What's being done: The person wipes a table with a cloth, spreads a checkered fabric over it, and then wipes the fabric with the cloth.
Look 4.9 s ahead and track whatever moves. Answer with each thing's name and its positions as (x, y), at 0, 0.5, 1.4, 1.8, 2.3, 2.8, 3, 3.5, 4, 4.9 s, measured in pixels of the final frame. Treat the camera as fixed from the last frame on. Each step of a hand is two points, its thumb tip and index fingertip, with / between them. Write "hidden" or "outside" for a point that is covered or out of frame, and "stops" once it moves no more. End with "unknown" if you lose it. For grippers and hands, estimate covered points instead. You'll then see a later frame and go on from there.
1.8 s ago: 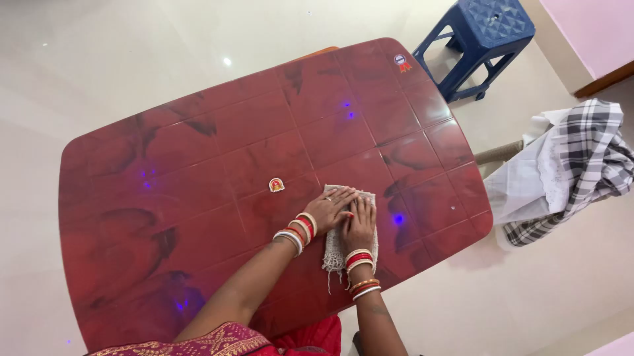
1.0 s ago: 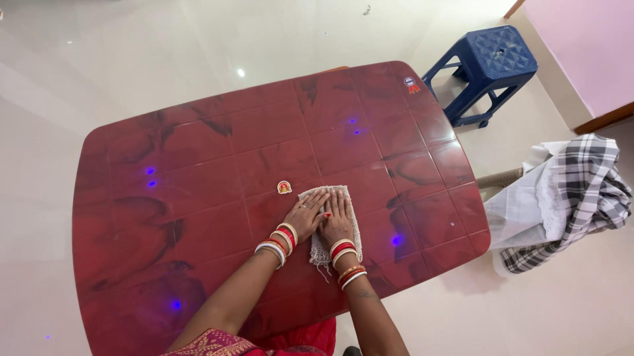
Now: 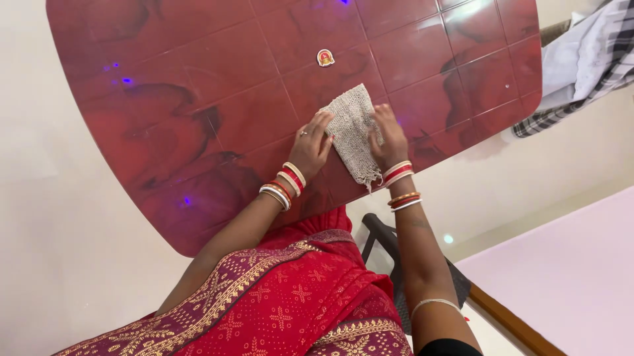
beige wiping cloth: (353, 133) (370, 99) (424, 117) (337, 93) (231, 156) (304, 153) (285, 121) (184, 172) (287, 186) (231, 204)
left hand: (331, 139)/(331, 115) (375, 96)/(379, 73) (438, 110)/(440, 83) (340, 77)/(333, 50) (233, 161)/(215, 138) (314, 147)/(313, 122) (295, 111)/(292, 87) (180, 163)/(164, 142) (301, 189)/(294, 156) (230, 203)/(213, 179)
right hand: (372, 130)/(374, 113) (350, 108)/(359, 84) (404, 115)/(427, 96) (316, 97)/(329, 67) (224, 175)/(219, 152) (301, 163)/(317, 141) (281, 134)/(298, 109) (187, 187)/(180, 158) (290, 197)/(296, 174) (231, 218)/(225, 190)

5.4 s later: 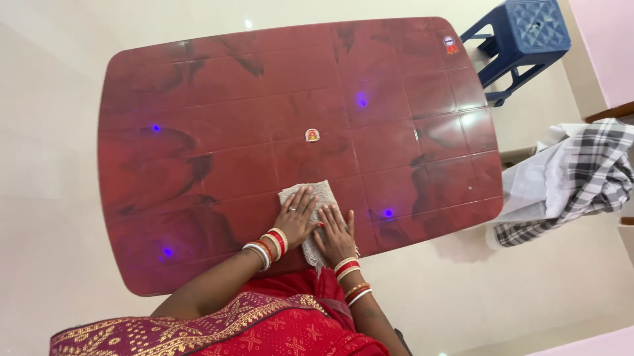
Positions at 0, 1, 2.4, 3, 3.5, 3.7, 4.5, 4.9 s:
beige wiping cloth: (314, 221) (401, 201) (304, 175) (337, 134) (421, 145) (440, 189) (349, 165) (270, 214)
left hand: (319, 222)/(315, 194) (379, 169)/(378, 166) (280, 185)/(266, 164) (283, 184)/(275, 167) (285, 183)/(277, 166) (285, 182)/(276, 164) (281, 185)/(274, 164) (234, 197)/(224, 176)
right hand: (314, 231)/(321, 208) (382, 202)/(389, 184) (283, 180)/(287, 157) (321, 128)/(326, 112) (411, 130)/(423, 120) (434, 174)/(449, 168) (337, 153)/(350, 140) (253, 208)/(257, 190)

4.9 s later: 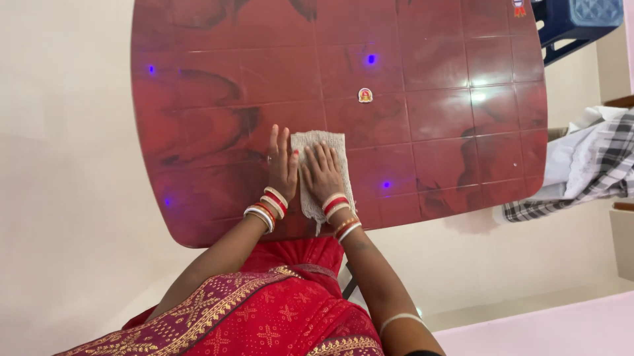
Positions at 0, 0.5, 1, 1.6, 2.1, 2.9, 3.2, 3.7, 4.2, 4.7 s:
beige wiping cloth: (321, 174) (356, 180) (270, 177) (394, 201) (358, 208) (493, 196) (521, 181) (471, 181) (502, 181) (392, 197)
left hand: (293, 154)/(285, 130) (281, 180)/(276, 159) (260, 188)/(254, 163) (316, 203)/(317, 182) (331, 198)/(327, 167) (424, 190)/(428, 164) (431, 185)/(434, 163) (434, 184)/(434, 161) (436, 186)/(431, 162) (368, 214)/(369, 189)
right hand: (304, 167)/(309, 149) (343, 165)/(355, 149) (250, 178)/(251, 149) (384, 186)/(398, 173) (342, 195)/(362, 180) (486, 182)/(503, 172) (516, 166)/(535, 158) (456, 169)/(471, 152) (492, 168)/(509, 151) (377, 188)/(394, 169)

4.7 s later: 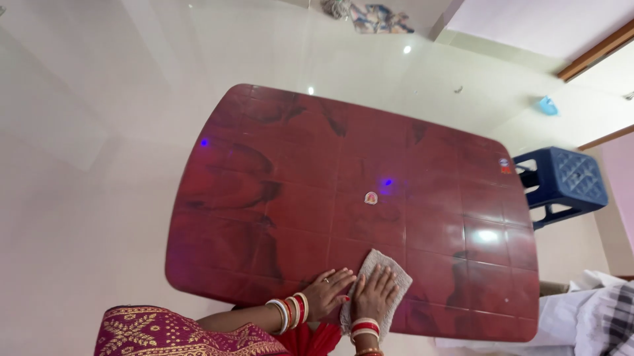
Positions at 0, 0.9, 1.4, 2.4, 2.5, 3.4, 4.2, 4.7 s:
beige wiping cloth: (375, 292) (307, 266) (207, 261) (267, 254) (247, 251) (297, 291) (261, 286) (368, 309)
left hand: (348, 299)/(354, 275) (218, 256)/(221, 235) (191, 248)/(190, 227) (194, 245)/(189, 223) (189, 246)/(184, 224) (180, 243)/(176, 221) (240, 280)/(246, 257) (311, 296)/(319, 274)
right hand: (362, 279)/(381, 265) (296, 250)/(315, 238) (186, 263)/(192, 238) (253, 241)/(273, 225) (229, 240)/(248, 220) (285, 285)/(297, 265) (244, 284)/(253, 262) (363, 299)/(373, 282)

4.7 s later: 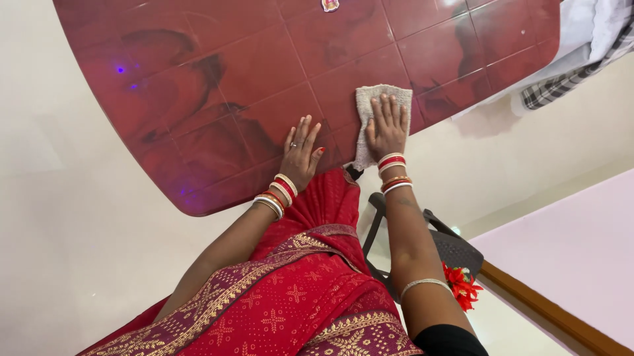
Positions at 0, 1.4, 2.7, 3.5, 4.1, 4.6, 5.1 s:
beige wiping cloth: (382, 125) (338, 108) (371, 102) (333, 141) (477, 81) (482, 66) (478, 75)
left hand: (321, 148)/(317, 123) (320, 136)/(309, 107) (289, 153)/(279, 126) (316, 149)/(309, 120) (413, 105)/(410, 78) (449, 80)/(441, 57) (462, 67)/(456, 40)
right hand: (373, 119)/(376, 96) (316, 109)/(320, 82) (353, 93)/(371, 70) (318, 143)/(319, 117) (470, 75)/(477, 54) (461, 66)/(475, 36) (459, 74)/(464, 50)

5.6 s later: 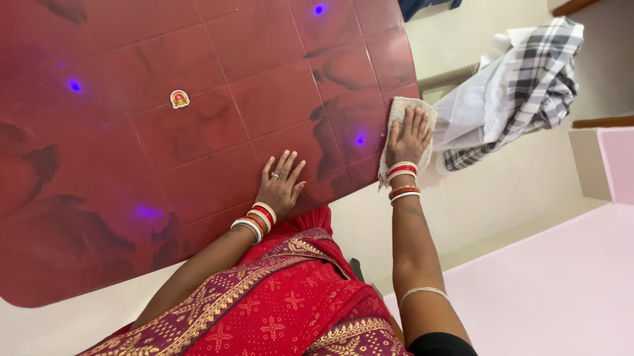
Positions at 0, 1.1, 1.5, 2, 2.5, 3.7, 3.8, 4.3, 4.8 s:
beige wiping cloth: (407, 138) (373, 135) (393, 83) outside outside outside outside (313, 31) (319, 28)
left hand: (304, 184)/(302, 161) (346, 124)/(337, 104) (346, 79)/(331, 61) (339, 74)/(323, 63) (346, 69)/(319, 57) (344, 73)/(324, 56) (343, 71)/(323, 54) (327, 78)/(303, 65) (272, 74)/(248, 62)
right hand: (395, 123)/(409, 107) (345, 160)/(339, 132) (370, 95)/(358, 73) outside outside outside outside (294, 43)/(271, 20) (294, 41)/(283, 9)

